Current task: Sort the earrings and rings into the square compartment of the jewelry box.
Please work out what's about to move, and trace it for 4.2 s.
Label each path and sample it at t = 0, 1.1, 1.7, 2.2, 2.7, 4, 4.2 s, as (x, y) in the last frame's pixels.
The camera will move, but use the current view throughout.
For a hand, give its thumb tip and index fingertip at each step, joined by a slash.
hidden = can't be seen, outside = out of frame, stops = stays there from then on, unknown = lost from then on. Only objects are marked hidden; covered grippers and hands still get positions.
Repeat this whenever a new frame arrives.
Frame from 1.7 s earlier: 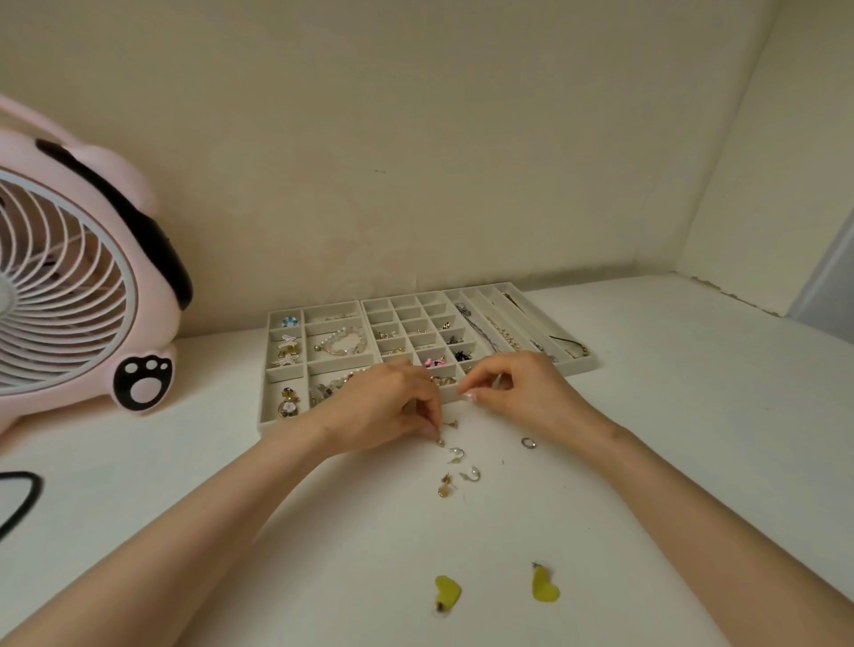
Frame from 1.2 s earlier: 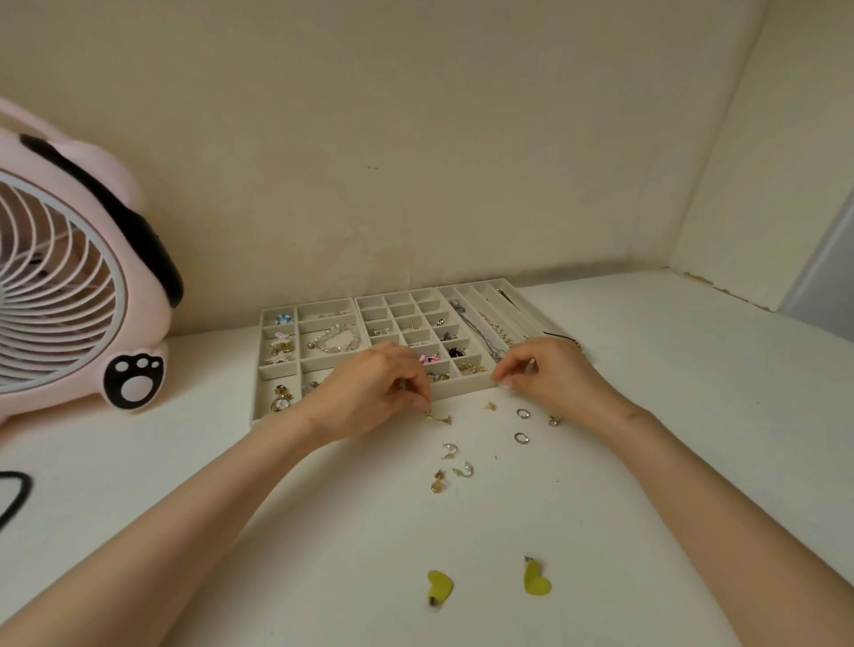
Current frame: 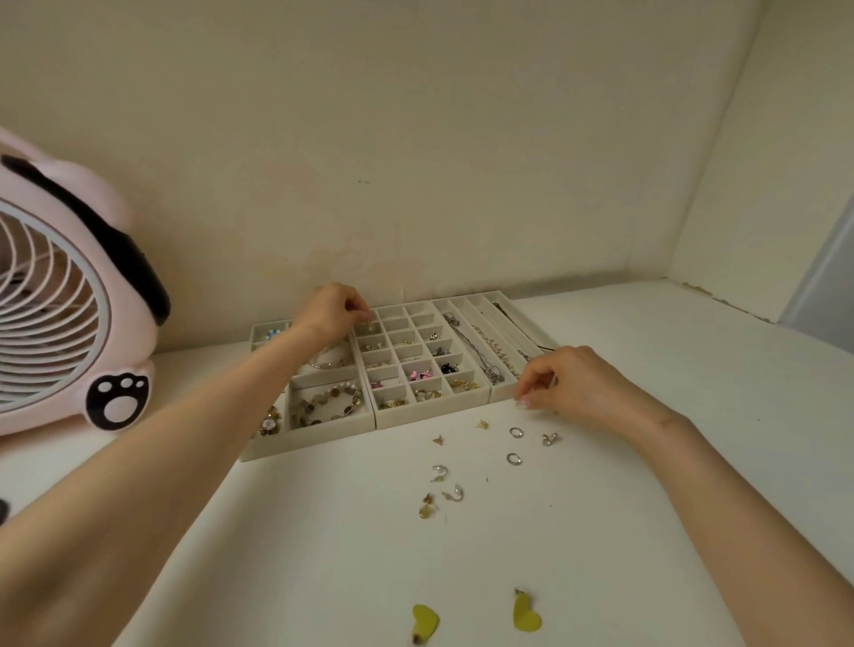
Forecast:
yellow heart earring: (424, 623) (424, 623) (424, 623) (424, 623) (424, 623) (430, 575) (425, 522)
yellow heart earring: (526, 614) (526, 614) (526, 614) (526, 614) (526, 614) (469, 562) (460, 500)
silver cluster earring: (550, 438) (542, 427) (404, 324) hidden hidden hidden hidden
left hand: (367, 314)/(365, 314) (411, 375)/(410, 377) (380, 353)/(382, 350) (363, 354)/(369, 350) (420, 375)/(421, 367) (440, 530)/(425, 535) (440, 485)/(422, 481)
right hand: (516, 405)/(515, 402) (528, 431)/(535, 426) (396, 318)/(400, 319) (374, 312)/(372, 314) (430, 387)/(431, 393) (464, 553)/(468, 547) (457, 488)/(454, 486)

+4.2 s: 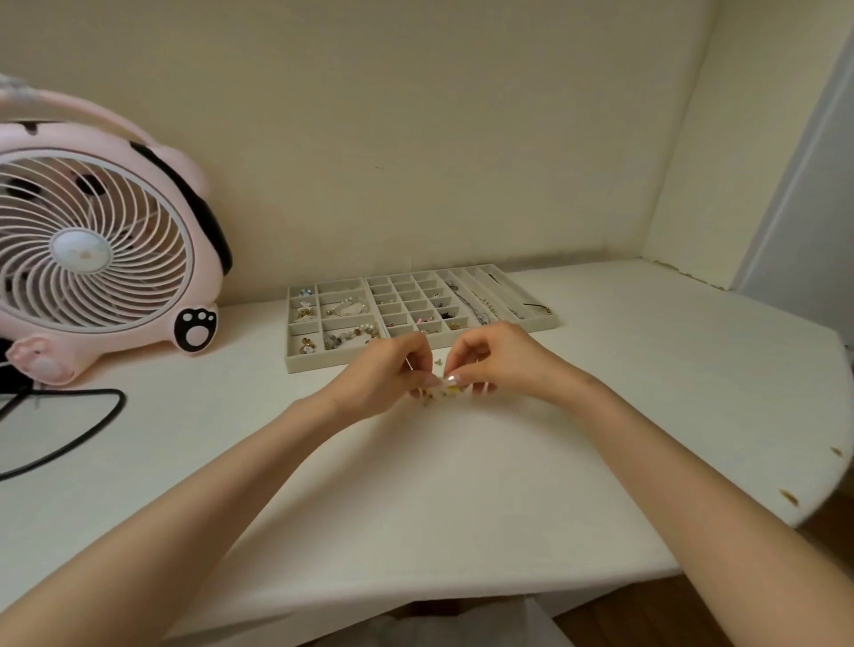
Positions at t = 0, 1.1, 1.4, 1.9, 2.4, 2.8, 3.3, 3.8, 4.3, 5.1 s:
yellow heart earring: (427, 395) (387, 284) (380, 282) (400, 273) (403, 286) stops
yellow heart earring: (452, 390) (411, 280) hidden hidden hidden hidden hidden hidden hidden hidden
left hand: (438, 380)/(425, 374) (387, 289)/(383, 279) (381, 285)/(377, 280) (399, 265)/(399, 265) (388, 269)/(387, 270) (419, 308)/(417, 307) (443, 365)/(443, 355) (438, 358)/(445, 355) (450, 363)/(444, 355) (442, 354)/(444, 348)
right hand: (451, 381)/(448, 377) (410, 277)/(403, 275) (409, 284)/(401, 288) (448, 281)/(438, 278) (457, 299)/(447, 295) (453, 319)/(447, 316) (465, 361)/(466, 351) (459, 356)/(470, 354) (465, 358)/(459, 354) (468, 357)/(454, 352)

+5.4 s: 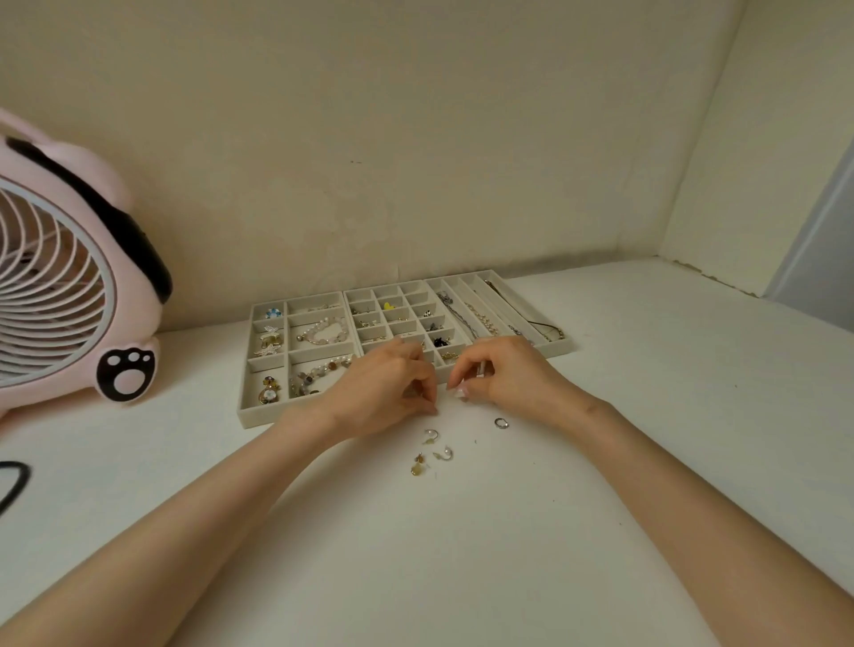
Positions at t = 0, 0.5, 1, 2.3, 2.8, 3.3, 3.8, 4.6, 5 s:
small metal stud earring: (432, 410) (416, 370) (422, 295) hidden hidden hidden hidden hidden hidden
small gold stud earring: hidden hidden hidden (462, 398) (462, 398) (461, 396) (458, 393) (445, 355) (420, 278)
small gold earring: (419, 459) (416, 462) (450, 392) (429, 286) hidden hidden hidden hidden hidden
round gold earring: (418, 470) (418, 470) (418, 470) (418, 470) (418, 470) (418, 470) (416, 481) (424, 403) (423, 387)
left hand: (440, 404)/(435, 396) (418, 371)/(411, 367) (425, 291)/(418, 299) (395, 316)/(398, 317) (398, 318)/(400, 311) (435, 350)/(428, 341) (426, 482)/(422, 457) (421, 396)/(429, 388) (425, 382)/(430, 385)
right hand: (453, 392)/(447, 388) (410, 461)/(405, 452) (447, 388)/(450, 383) (438, 285)/(425, 286) (431, 294)/(421, 291) (453, 393)/(450, 377) (460, 390)/(462, 391) (449, 354)/(444, 348) (428, 277)/(416, 278)

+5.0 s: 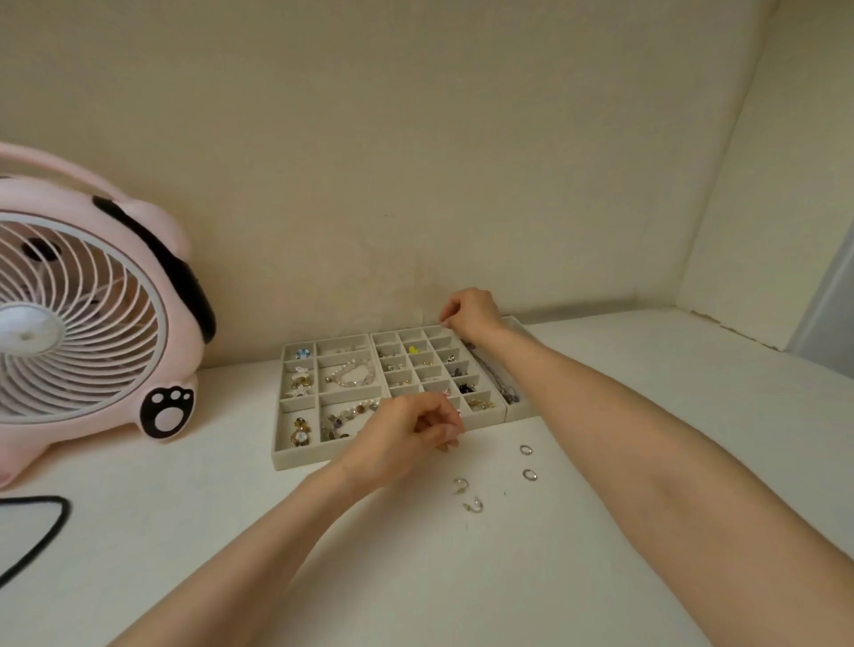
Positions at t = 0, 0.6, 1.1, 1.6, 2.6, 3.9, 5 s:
round gold earring: (454, 435) (453, 424) (433, 325) hidden hidden hidden hidden
silver oval ring earring: (526, 450) (526, 450) (526, 450) (526, 450) hidden (507, 430) (412, 330)
silver oval ring earring: (530, 474) (530, 474) (530, 474) (530, 474) (533, 481) (415, 323) hidden
left hand: (455, 429)/(459, 433) (449, 426)/(456, 425) (433, 323)/(432, 320) (431, 321)/(434, 320) (539, 479)/(530, 456) (417, 314)/(409, 317) (373, 363)/(372, 365)
right hand: (453, 323)/(441, 323) (460, 329)/(452, 328) (491, 397)/(482, 396) (487, 403)/(478, 403) (518, 452)/(524, 443) (502, 431)/(512, 426) (405, 331)/(409, 331)

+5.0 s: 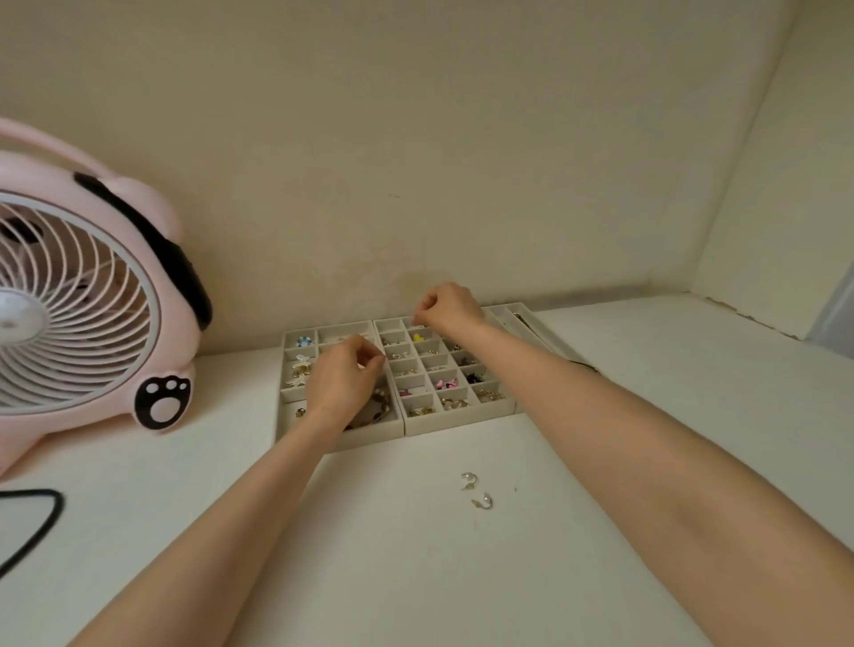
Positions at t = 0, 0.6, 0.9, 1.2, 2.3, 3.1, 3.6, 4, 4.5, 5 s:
silver hoop earring: (468, 480) (468, 480) (468, 480) (468, 479) (478, 433) (467, 422) (424, 336) (402, 309) hidden hidden
silver hoop earring: (482, 502) (482, 502) (482, 502) (482, 502) (463, 429) (384, 327) hidden hidden hidden hidden
left hand: (377, 351)/(377, 354) (394, 352)/(397, 353) (435, 367)/(432, 368) (434, 401)/(436, 402) (467, 435)/(452, 427) (389, 318)/(379, 318) (367, 328)/(359, 329) (365, 347)/(361, 350) (394, 361)/(379, 361) (403, 374)/(386, 383)
right hand: (411, 318)/(415, 318) (430, 310)/(431, 312) (444, 376)/(447, 381) (460, 478)/(459, 465) (482, 438)/(476, 431) (464, 416)/(458, 415) (426, 334)/(420, 330) (410, 305)/(393, 304) (465, 330)/(458, 331) (493, 372)/(513, 380)

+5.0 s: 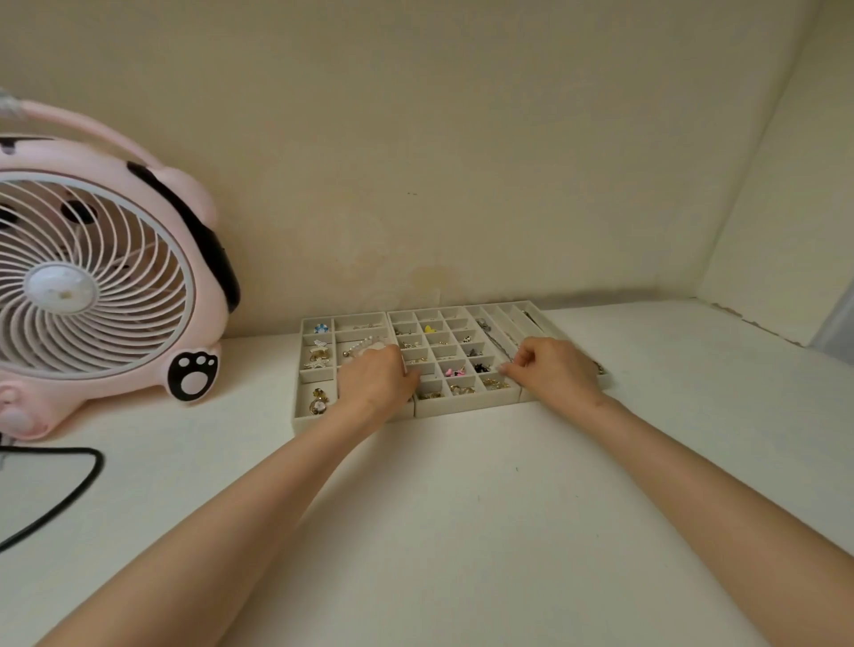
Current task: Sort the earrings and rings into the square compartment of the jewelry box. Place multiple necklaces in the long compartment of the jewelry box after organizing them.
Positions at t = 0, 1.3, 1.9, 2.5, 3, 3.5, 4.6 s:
silver chain pendant necklace: (503, 349) (503, 349) (503, 349) (512, 454) (506, 444) (507, 439) (501, 430)
left hand: (414, 361)/(397, 369) (366, 437)/(345, 449) (465, 405)/(454, 398) (472, 436)/(507, 450) (505, 463)/(528, 474) (501, 462)/(522, 473) (523, 497)/(546, 511)
right hand: (499, 363)/(518, 371) (504, 463)/(523, 480) (507, 397)/(503, 398) (497, 392)/(505, 390) (494, 367)/(496, 362) (491, 354)/(488, 350) (490, 337)/(485, 329)

